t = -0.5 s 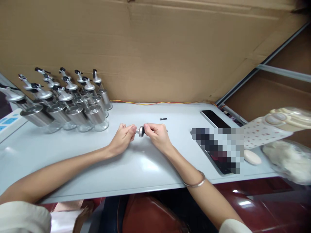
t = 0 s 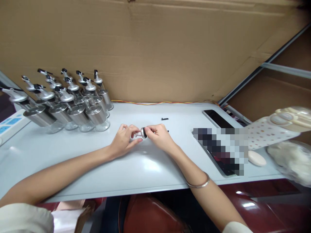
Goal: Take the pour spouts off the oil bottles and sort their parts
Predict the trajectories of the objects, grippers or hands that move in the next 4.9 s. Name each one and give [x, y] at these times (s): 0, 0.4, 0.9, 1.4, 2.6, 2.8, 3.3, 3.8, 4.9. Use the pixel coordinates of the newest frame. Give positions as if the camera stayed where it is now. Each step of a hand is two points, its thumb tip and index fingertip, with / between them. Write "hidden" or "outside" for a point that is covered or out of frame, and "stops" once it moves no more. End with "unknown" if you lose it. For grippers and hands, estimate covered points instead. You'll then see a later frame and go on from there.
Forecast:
silver spout body: [140, 133] [138, 130] [136, 131] [136, 129] [142, 134] [142, 133] [132, 118] stops
black round stopper: [145, 133] [142, 129] [141, 131] [141, 129] [147, 134] [146, 133] [142, 125] [137, 137] [134, 138]
left hand: [140, 136]/[139, 133] [137, 131]/[134, 129] [134, 133]/[136, 130] [135, 133]/[134, 132] [142, 135]/[138, 139] [140, 133]/[139, 132] [131, 119]/[130, 120] [129, 118]/[129, 111] [74, 94]/[65, 76]
right hand: [144, 129]/[152, 138] [142, 127]/[148, 135] [141, 130]/[148, 135] [141, 131]/[138, 130] [145, 128]/[152, 136] [145, 128]/[151, 135] [146, 128]/[143, 124] [144, 138]/[136, 134] [145, 130]/[142, 132]

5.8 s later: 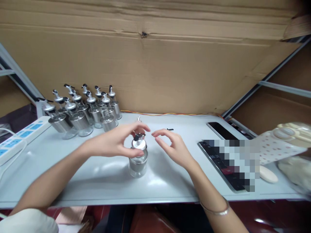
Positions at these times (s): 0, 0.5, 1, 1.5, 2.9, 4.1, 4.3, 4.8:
silver spout body: [139, 120] [139, 120] [139, 120] [139, 120] [139, 120] [142, 128] [141, 126] [143, 123]
glass oil bottle with steel sleeve: [138, 163] [150, 168] [146, 173] [144, 175] [92, 129] [94, 125] stops
silver spout body: [139, 142] [157, 145] [152, 149] [153, 154] [167, 160] [166, 162] [165, 162] [164, 163]
black round stopper: hidden hidden hidden [145, 154] [161, 160] [159, 161] [158, 162] [157, 167]
black spout lever cap: [138, 137] [158, 139] [157, 145] [165, 157] [175, 159] [172, 160] [171, 160] [168, 158]
left hand: [143, 152]/[149, 136] [159, 150]/[162, 145] [156, 158]/[159, 147] [158, 167]/[156, 156] [88, 117]/[89, 118] [138, 125]/[140, 127] [137, 123]/[140, 126] [160, 170]/[158, 153]
right hand: [157, 138]/[153, 139] [157, 147]/[153, 137] [155, 152]/[149, 138] [155, 155]/[156, 152] [168, 158]/[168, 155] [165, 159]/[166, 157] [165, 159]/[166, 157] [162, 161]/[163, 158]

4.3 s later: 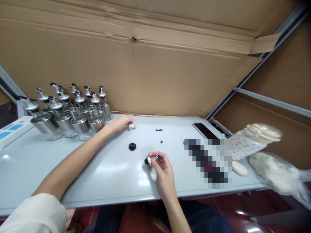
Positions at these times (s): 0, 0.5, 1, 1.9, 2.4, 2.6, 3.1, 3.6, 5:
silver spout body: [151, 159] [150, 161] [147, 161] [140, 168] [142, 177] [142, 169] [141, 163] [140, 165] [139, 159]
black round stopper: [146, 161] [145, 165] [142, 167] [135, 171] [136, 170] [136, 169] [136, 167] [136, 169] [134, 164]
black spout lever cap: [158, 158] [155, 156] [150, 154] [146, 165] [149, 169] [150, 165] [160, 127] [161, 133] [159, 131]
left hand: [128, 124]/[131, 126] [147, 168]/[146, 152] [141, 161]/[142, 162] [147, 179]/[143, 171] [149, 193]/[140, 186] [149, 180]/[145, 174] [148, 171]/[143, 166] [147, 173]/[142, 166] [145, 166]/[139, 159]
right hand: [152, 157]/[153, 156] [149, 159]/[151, 157] [148, 161]/[149, 152] [140, 166]/[141, 163] [152, 159]/[145, 171] [157, 157]/[145, 161] [164, 125]/[160, 125] [167, 131]/[162, 129] [166, 132]/[159, 133]

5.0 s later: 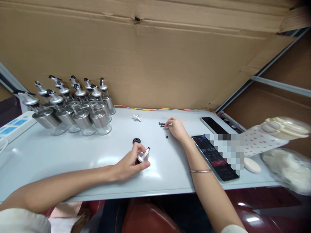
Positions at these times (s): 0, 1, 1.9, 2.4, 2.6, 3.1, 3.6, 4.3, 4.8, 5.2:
silver spout body: [143, 156] [145, 154] [147, 161] [147, 163] [147, 159] [144, 153] [141, 149] [141, 146] [150, 134] [148, 130]
black round stopper: [138, 161] hidden [143, 164] [142, 167] [142, 162] [140, 157] [136, 150] [144, 143] [149, 136] [153, 131]
small black spout tip: [149, 149] [148, 146] [169, 130] [167, 135] [167, 135] hidden hidden hidden hidden hidden
left hand: [150, 163]/[144, 155] [152, 162]/[144, 151] [152, 169]/[152, 165] [151, 171]/[151, 167] [152, 167]/[150, 165] [152, 159]/[146, 156] [147, 156]/[142, 146] [146, 151]/[143, 139] [149, 137]/[147, 134] [146, 128]/[138, 137]
right hand: [171, 127]/[164, 128] [145, 145]/[154, 151] [170, 130]/[170, 131] [170, 134]/[167, 136] [169, 131]/[167, 134] [147, 152]/[145, 146] [144, 146]/[146, 148] [145, 141]/[151, 145] [151, 127]/[155, 138] [152, 125]/[153, 137]

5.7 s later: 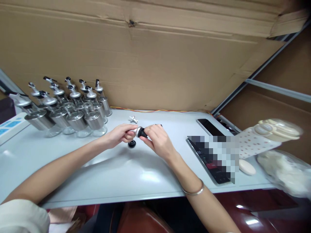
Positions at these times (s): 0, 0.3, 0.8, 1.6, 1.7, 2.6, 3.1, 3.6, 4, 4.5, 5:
silver spout body: [137, 131] [126, 109] [127, 124] stops
black round stopper: [142, 133] [161, 123] [142, 138] [138, 143] stops
glass oil bottle with steel sleeve: [61, 120] [61, 120] [61, 120] [61, 120] [61, 120] [88, 146] [137, 154] [142, 163] [138, 167] [137, 169] [142, 161]
silver pour spout with black stopper: [49, 101] [49, 101] [49, 101] [49, 101] [49, 101] [76, 128] [138, 134] [148, 142] [146, 150] [145, 145] [157, 125]
black spout lever cap: hidden hidden hidden hidden hidden [69, 121] [140, 129] [150, 137] [154, 149] [152, 139] [160, 114]
left hand: [142, 127]/[129, 133] [126, 111]/[123, 117] [128, 127]/[129, 123] [114, 105]/[115, 101] [90, 87]/[86, 78] [82, 128]/[78, 127] [143, 135]/[146, 133] [149, 144]/[157, 143] [148, 158]/[150, 150] [149, 156]/[147, 150] [155, 159]/[159, 146]
right hand: [140, 136]/[142, 138] [163, 118]/[160, 132] [145, 140]/[141, 136] [146, 130]/[149, 130] [146, 129]/[149, 129] [147, 129]/[148, 129] [160, 128]/[151, 127] [149, 152]/[138, 137] [148, 162]/[140, 141] [150, 157]/[136, 138] [164, 123]/[149, 126]

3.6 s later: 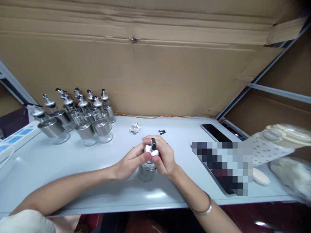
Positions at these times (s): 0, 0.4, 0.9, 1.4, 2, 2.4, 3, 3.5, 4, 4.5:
glass oil bottle with steel sleeve: [147, 170] [143, 174] [142, 176] [147, 169] [86, 154] [79, 145] [69, 132] stops
silver pour spout with black stopper: [152, 150] [151, 157] [149, 152] [160, 132] [169, 125] [167, 125] [163, 127] [155, 139] [152, 150] [151, 158]
black spout lever cap: [154, 144] [158, 156] [156, 146] [163, 122] [172, 117] [170, 117] [168, 120] [161, 135] [155, 146] [151, 155]
left hand: [153, 152]/[161, 150] [152, 165]/[155, 157] [153, 164]/[152, 157] [159, 167]/[163, 153] [82, 143]/[89, 143] unknown
right hand: [154, 159]/[142, 144] [153, 169]/[145, 148] [155, 164]/[140, 145] [167, 130]/[152, 133] [175, 121]/[163, 125] [171, 121]/[162, 125] [165, 125]/[160, 124] [155, 142]/[150, 140] [147, 153]/[143, 145] [147, 163]/[144, 162]

